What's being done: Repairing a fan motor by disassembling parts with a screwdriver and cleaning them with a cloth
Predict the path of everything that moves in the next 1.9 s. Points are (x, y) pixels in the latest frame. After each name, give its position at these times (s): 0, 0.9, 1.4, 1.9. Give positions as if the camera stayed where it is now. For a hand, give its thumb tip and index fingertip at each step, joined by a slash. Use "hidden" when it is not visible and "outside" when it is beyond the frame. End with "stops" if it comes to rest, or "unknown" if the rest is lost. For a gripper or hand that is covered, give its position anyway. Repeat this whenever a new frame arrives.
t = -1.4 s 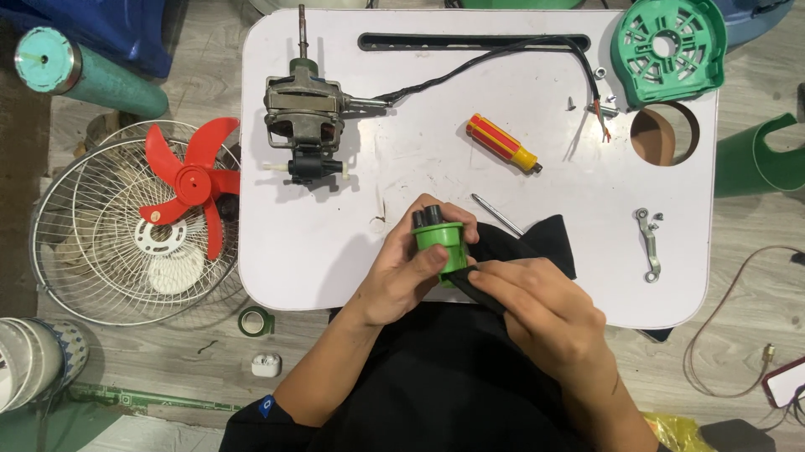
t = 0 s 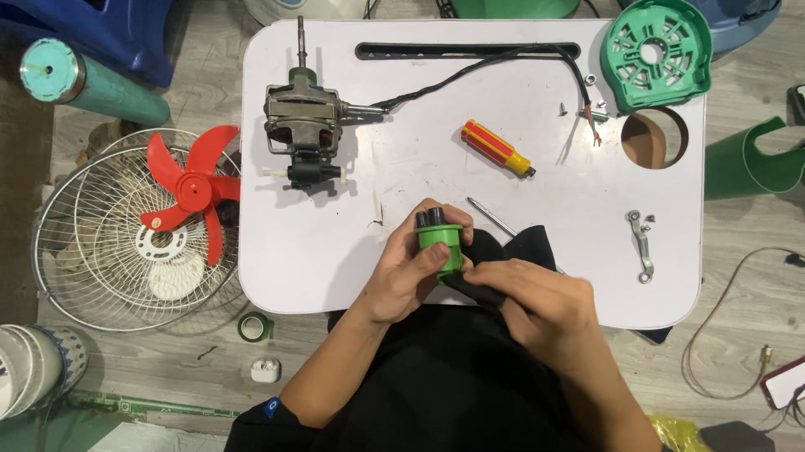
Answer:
green plastic switch housing with black buttons: (439, 242) (421, 238) (419, 264) (420, 269)
black cleaning cloth: (506, 257) (505, 267) (496, 304) (496, 305)
left hand: (445, 243)/(461, 221) (429, 248)/(447, 220) (398, 280)/(430, 239) (390, 283)/(421, 248)
right hand: (496, 283)/(464, 281) (496, 279)/(487, 270) (498, 284)/(490, 267) (487, 312)/(481, 301)

